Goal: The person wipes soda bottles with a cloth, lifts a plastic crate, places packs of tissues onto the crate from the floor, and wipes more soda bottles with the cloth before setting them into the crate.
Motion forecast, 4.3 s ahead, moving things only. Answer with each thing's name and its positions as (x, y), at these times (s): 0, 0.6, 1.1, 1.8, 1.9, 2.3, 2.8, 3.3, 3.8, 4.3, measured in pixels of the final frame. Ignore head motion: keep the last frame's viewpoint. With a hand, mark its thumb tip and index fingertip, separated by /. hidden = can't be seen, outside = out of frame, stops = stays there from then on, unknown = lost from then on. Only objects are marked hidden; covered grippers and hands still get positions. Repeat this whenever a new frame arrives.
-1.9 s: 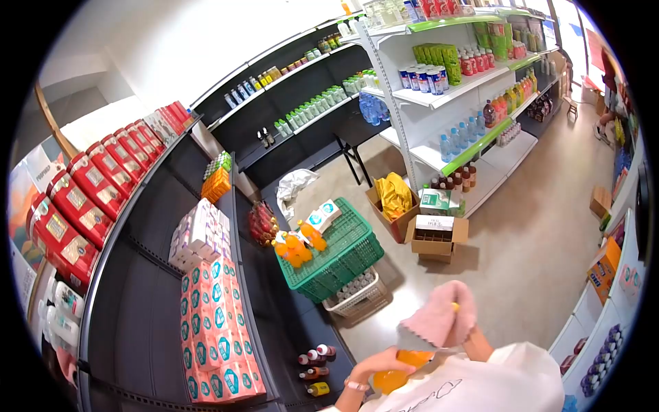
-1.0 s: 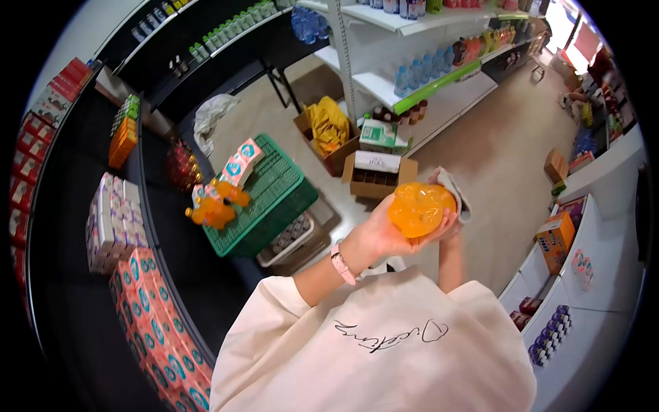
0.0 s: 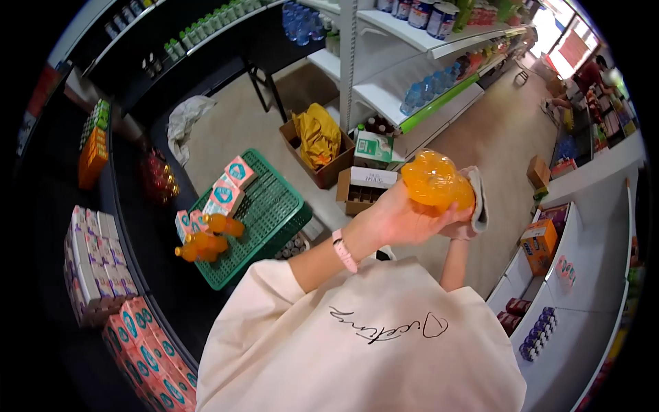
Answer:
pink and grey cloth: (476, 199) (538, 233) (496, 259) (376, 168) (353, 181) (305, 170) (268, 163) (289, 123) (298, 121) (330, 138)
orange soda bottle: (439, 185) (455, 221) (408, 269) (309, 206) (304, 206) (293, 189) (263, 188) (254, 194) stops
left hand: (434, 169)/(461, 179) (444, 260)/(431, 145) (421, 267)/(397, 211) (302, 173)/(310, 169) (288, 176)/(301, 175) (278, 188)/(291, 180) (257, 191)/(263, 183) (250, 199)/(268, 193) (254, 203)/(265, 197) (272, 274)/(278, 271)
right hand: (474, 191)/(468, 174) (531, 211)/(541, 185) (427, 249)/(443, 193) (382, 132)/(373, 143) (351, 153)/(339, 163) (290, 168)/(290, 167) (269, 169)/(266, 169) (290, 107)/(286, 114) (302, 99)/(292, 108) (316, 135)/(315, 128)

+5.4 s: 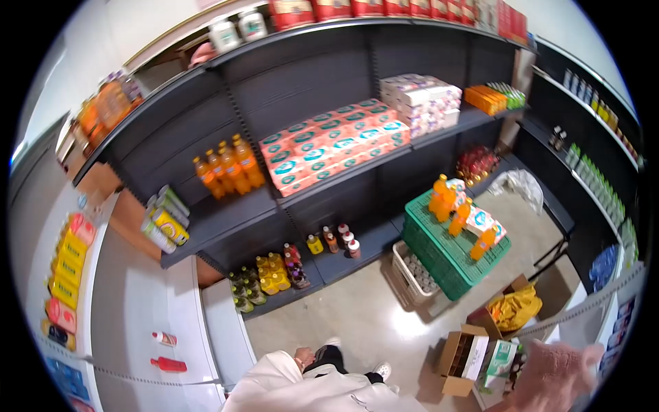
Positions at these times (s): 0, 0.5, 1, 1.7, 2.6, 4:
pink and grey cloth: (551, 376) (431, 394) (227, 191) (233, 220) (233, 244) (175, 411)
orange soda bottle: (235, 171) (235, 171) (235, 171) (235, 171) (220, 192) (197, 373)
left hand: (312, 346)/(314, 350) (254, 337)/(256, 337) (212, 337)/(211, 333) (210, 213)/(209, 206) (220, 207)/(223, 193) (191, 348)/(209, 358)
right hand: (531, 314)/(528, 315) (392, 318)/(382, 319) (222, 200)/(222, 188) (237, 213)/(235, 210) (231, 247)/(246, 229) outside

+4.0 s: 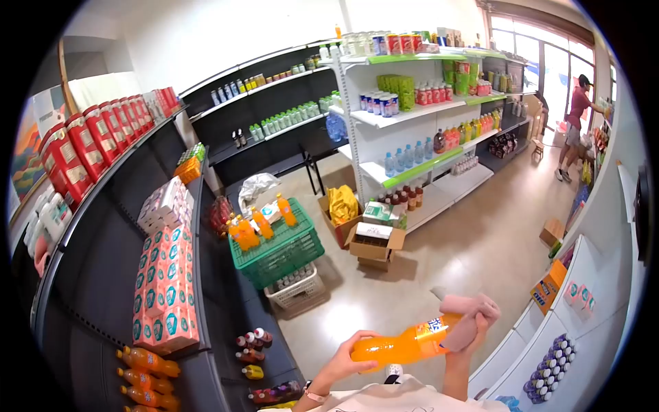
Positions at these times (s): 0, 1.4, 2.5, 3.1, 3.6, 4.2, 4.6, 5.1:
pink and grey cloth: (468, 317) (532, 315) (545, 331) (541, 322) (535, 324) (538, 323) (538, 319) (537, 309)
orange soda bottle: (407, 345) (480, 324) (494, 334) (489, 328) (487, 330) (486, 332) (485, 329) (484, 324)
left hand: (378, 362)/(379, 337) (455, 318)/(450, 314) (466, 343)/(476, 316) (462, 339)/(466, 312) (460, 341)/(464, 315) (460, 342)/(466, 318) (460, 341)/(465, 317) (460, 335)/(464, 312)
right hand: (483, 316)/(480, 310) (540, 316)/(541, 312) (553, 336)/(551, 332) (549, 325)/(547, 323) (542, 329)/(543, 324) (546, 327)/(545, 324) (544, 323)/(545, 320) (545, 312)/(546, 309)

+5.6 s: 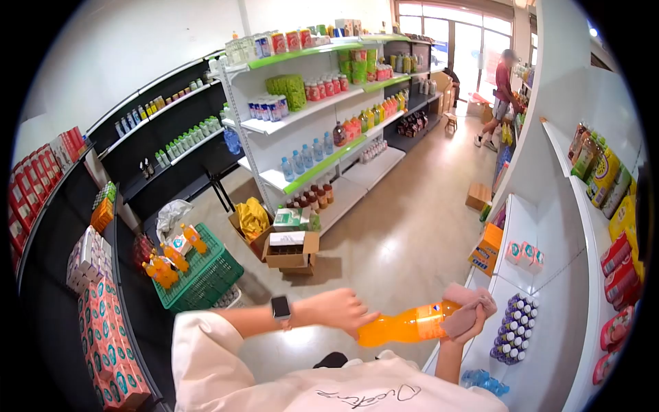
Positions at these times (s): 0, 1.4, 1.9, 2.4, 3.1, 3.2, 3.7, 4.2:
pink and grey cloth: (467, 309) (453, 313) (354, 271) (209, 254) (195, 257) (202, 253) (222, 229) (231, 223)
orange soda bottle: (409, 325) (394, 330) (328, 307) (194, 302) (162, 238) (168, 231) (192, 201) (195, 209)
left hand: (357, 337)/(372, 310) (392, 342)/(404, 307) (343, 325)/(332, 290) (204, 300)/(194, 295) (170, 238)/(159, 234) (173, 233)/(165, 227) (192, 200)/(191, 201) (199, 209)/(195, 209)
right hand: (481, 309)/(481, 302) (461, 323)/(459, 312) (342, 284)/(344, 285) (206, 256)/(205, 254) (191, 247)/(191, 257) (198, 245)/(197, 254) (218, 224)/(220, 228) (229, 218)/(231, 221)

